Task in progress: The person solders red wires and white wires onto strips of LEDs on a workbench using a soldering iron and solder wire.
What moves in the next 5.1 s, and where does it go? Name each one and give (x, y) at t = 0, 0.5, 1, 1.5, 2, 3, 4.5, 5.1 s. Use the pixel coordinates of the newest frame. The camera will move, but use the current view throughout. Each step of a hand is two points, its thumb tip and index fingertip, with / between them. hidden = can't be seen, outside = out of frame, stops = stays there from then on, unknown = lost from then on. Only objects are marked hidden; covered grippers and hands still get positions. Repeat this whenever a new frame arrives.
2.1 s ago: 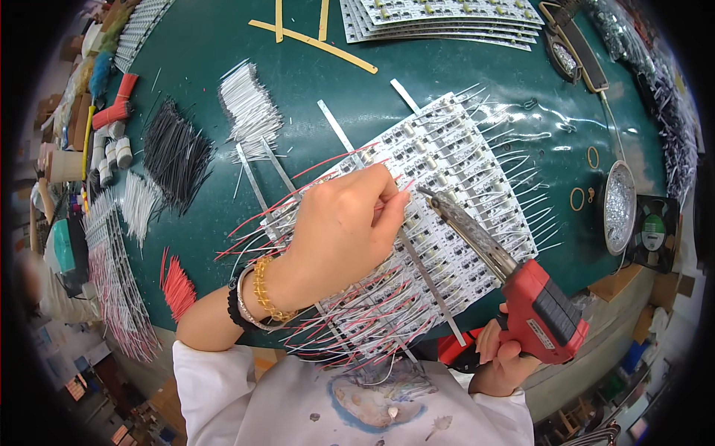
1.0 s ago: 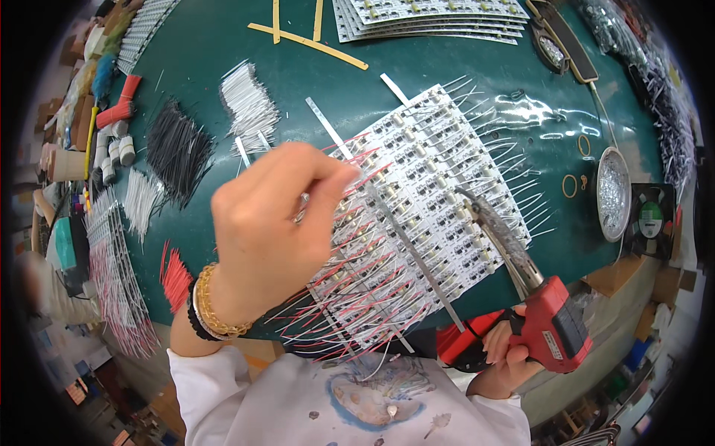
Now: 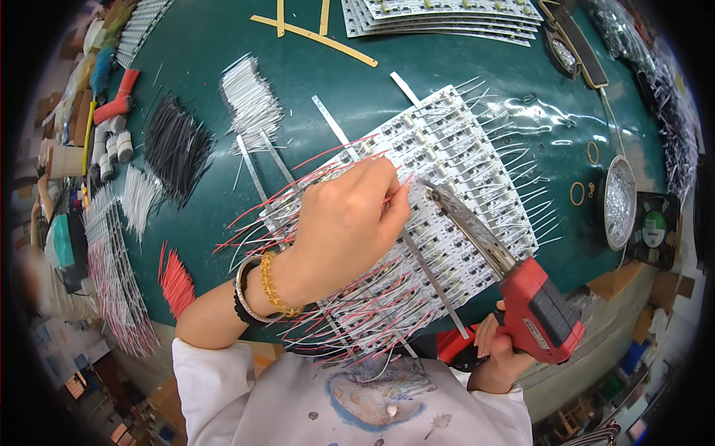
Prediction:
red soldering gun: (524, 284) (605, 337) (597, 314) (527, 298) (533, 303) (522, 310) (566, 307) (556, 294)
small bunch of red wires: (394, 193) (389, 189) (398, 221) (405, 209) (412, 207) hidden hidden hidden
left hand: (402, 189)/(382, 197) (383, 184)/(370, 192) (407, 211)/(397, 211) (404, 210)/(396, 211) (411, 216)/(398, 219) (412, 223)/(411, 224) (365, 231)/(354, 224) (180, 271)/(176, 270)
right hand: (487, 345)/(503, 294) (554, 367)/(584, 318) (560, 355)/(574, 304) (502, 363)/(503, 311) (490, 355)/(508, 308) (502, 367)/(498, 323) (532, 355)/(533, 298) (523, 339)/(527, 290)

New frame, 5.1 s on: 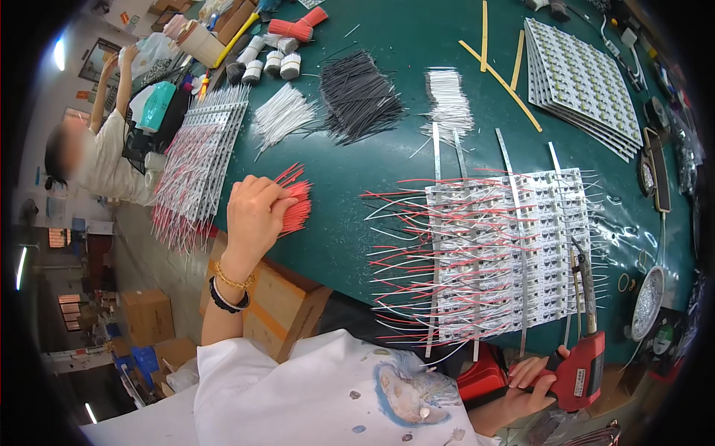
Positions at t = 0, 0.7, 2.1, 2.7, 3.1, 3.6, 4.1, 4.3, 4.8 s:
red soldering gun: (588, 349) (580, 370) (555, 374) (558, 389) (531, 391) (549, 385) (558, 396) (554, 399) (538, 394)
bunch of red wires: (290, 188) (478, 217) (518, 258) (535, 276) (529, 273) (530, 274) (539, 253) (532, 294) (528, 288)
left hand: (288, 198)/(285, 195) (474, 230)/(465, 230) (525, 262)/(512, 258) (534, 279)/(523, 279) (527, 276)/(517, 276) (529, 276)/(517, 275) (535, 265)/(530, 262) (532, 295)/(528, 291) (525, 290)/(520, 287)
right hand: (554, 377)/(566, 343) (545, 399)/(558, 360) (522, 415)/(538, 368) (524, 426)/(540, 379) (510, 406)/(499, 394) (516, 420)/(530, 375) (525, 427)/(537, 384) (519, 436)/(534, 386) (512, 421)/(503, 411)

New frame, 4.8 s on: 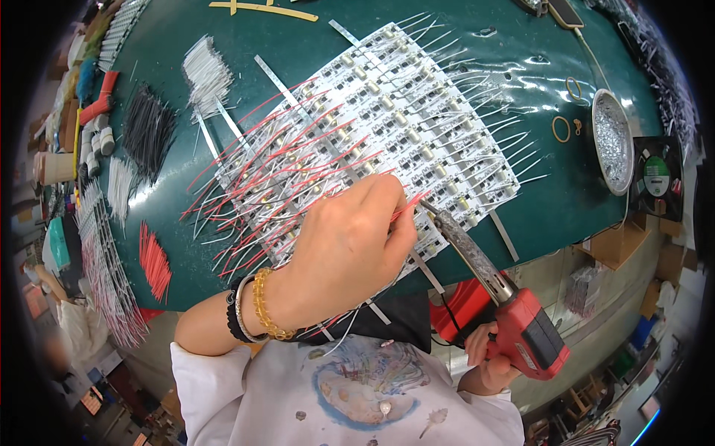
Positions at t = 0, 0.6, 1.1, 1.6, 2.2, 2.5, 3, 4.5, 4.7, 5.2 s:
red soldering gun: (518, 311) (518, 310) (522, 309) (521, 307) (532, 309) (536, 311) (517, 306) (526, 324) (525, 319) (514, 324)
bunch of red wires: (406, 207) (398, 203) (399, 204) (398, 204) (396, 200) (396, 203) (400, 203) (421, 222) stops
left hand: (405, 210)/(391, 213) (410, 205)/(393, 208) (411, 206)/(393, 204) (409, 209)/(390, 205) (402, 207)/(387, 200) (403, 209)/(384, 207) (402, 208)/(389, 207) (420, 225)/(409, 229) (422, 226)/(408, 230) (421, 225)/(403, 229)
right hand: (498, 358)/(484, 348) (512, 358)/(487, 325) (500, 375)/(498, 317) (503, 368)/(486, 337) (507, 372)/(498, 314) (510, 374)/(503, 311) (516, 349)/(488, 322) (508, 382)/(504, 317) (501, 382)/(495, 323) (485, 377)/(489, 349)

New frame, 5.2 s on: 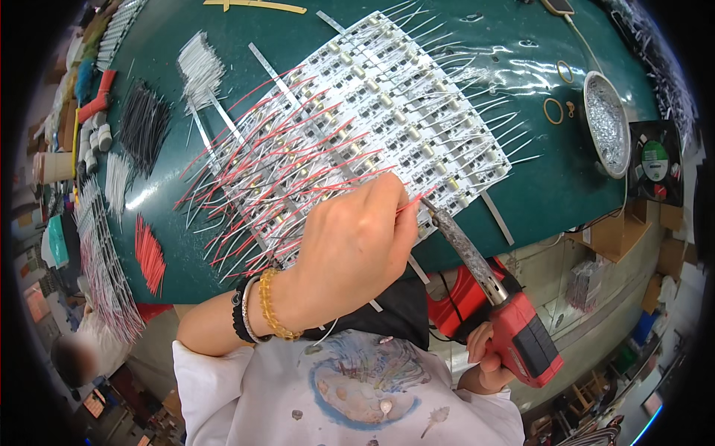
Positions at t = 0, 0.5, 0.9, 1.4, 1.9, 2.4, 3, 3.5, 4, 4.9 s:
red soldering gun: (512, 314) (525, 315) (538, 324) (520, 321) (521, 330) (540, 319) (571, 266) (569, 252) (594, 252) (590, 260)
bunch of red wires: (409, 204) (411, 201) (419, 218) (417, 221) (425, 220) (431, 216) (142, 243) hidden hidden hidden
left hand: (412, 209)/(393, 214) (405, 203)/(390, 206) (417, 224)/(406, 224) (420, 221)/(406, 225) (417, 221)/(406, 226) (422, 221)/(411, 223) (135, 224)/(134, 229) (139, 164)/(136, 166) (152, 115)/(148, 118) (143, 108)/(142, 111)
right hand: (484, 369)/(487, 341) (495, 387)/(497, 315) (507, 388)/(507, 317) (491, 375)/(494, 334) (483, 366)/(483, 356) (512, 375)/(510, 311) (544, 310)/(541, 259) (536, 299)/(540, 248) (541, 297)/(555, 258) (561, 303)/(574, 240)

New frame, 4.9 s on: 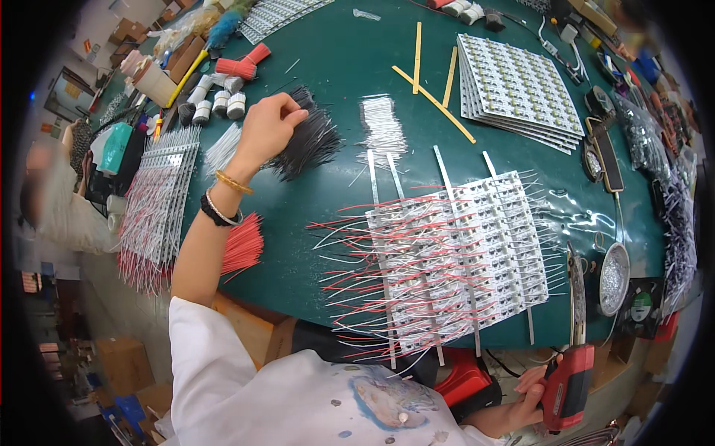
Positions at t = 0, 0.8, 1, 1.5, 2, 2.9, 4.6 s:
red soldering gun: (577, 360) (554, 283) (545, 271) (535, 275) (548, 278) (532, 292) (540, 307)
bunch of black wires: (299, 109) (448, 193) (448, 195) (446, 196) (446, 195) (462, 205) (464, 221)
left hand: (298, 112)/(294, 113) (460, 194)/(447, 194) (456, 198)/(443, 200) (455, 197)/(442, 199) (454, 196)/(442, 196) (464, 207)/(452, 210) (463, 222)/(456, 220)
right hand: (552, 384)/(569, 348) (539, 337)/(537, 297) (540, 322)/(532, 291) (509, 325)/(526, 297) (531, 329)/(532, 295) (510, 339)/(526, 311) (528, 357)/(524, 319)

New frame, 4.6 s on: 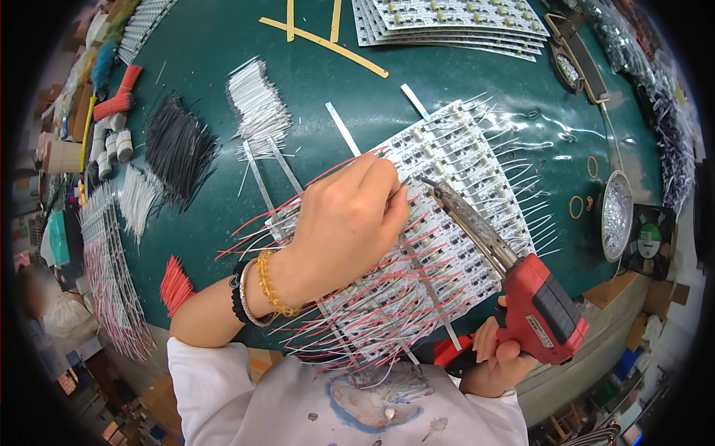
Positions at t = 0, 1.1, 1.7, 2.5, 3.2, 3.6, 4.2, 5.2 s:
red soldering gun: (527, 280) (517, 301) (543, 313) (509, 316) (538, 328) (524, 330) (518, 332) (529, 337)
bunch of black wires: (398, 191) (408, 204) (396, 191) (413, 221) (324, 251) (420, 235) stops
left hand: (398, 191)/(385, 195) (406, 205)/(393, 212) (391, 201)/(386, 205) (414, 223)/(401, 228) (350, 243)/(336, 244) (417, 238)/(410, 240) stops
right hand: (514, 356)/(510, 290) (479, 361)/(506, 314) (518, 377)/(517, 312) (482, 352)/(476, 335) (514, 384)/(511, 326) (505, 388)/(490, 348) (470, 380)/(473, 367) (511, 393)/(504, 334)

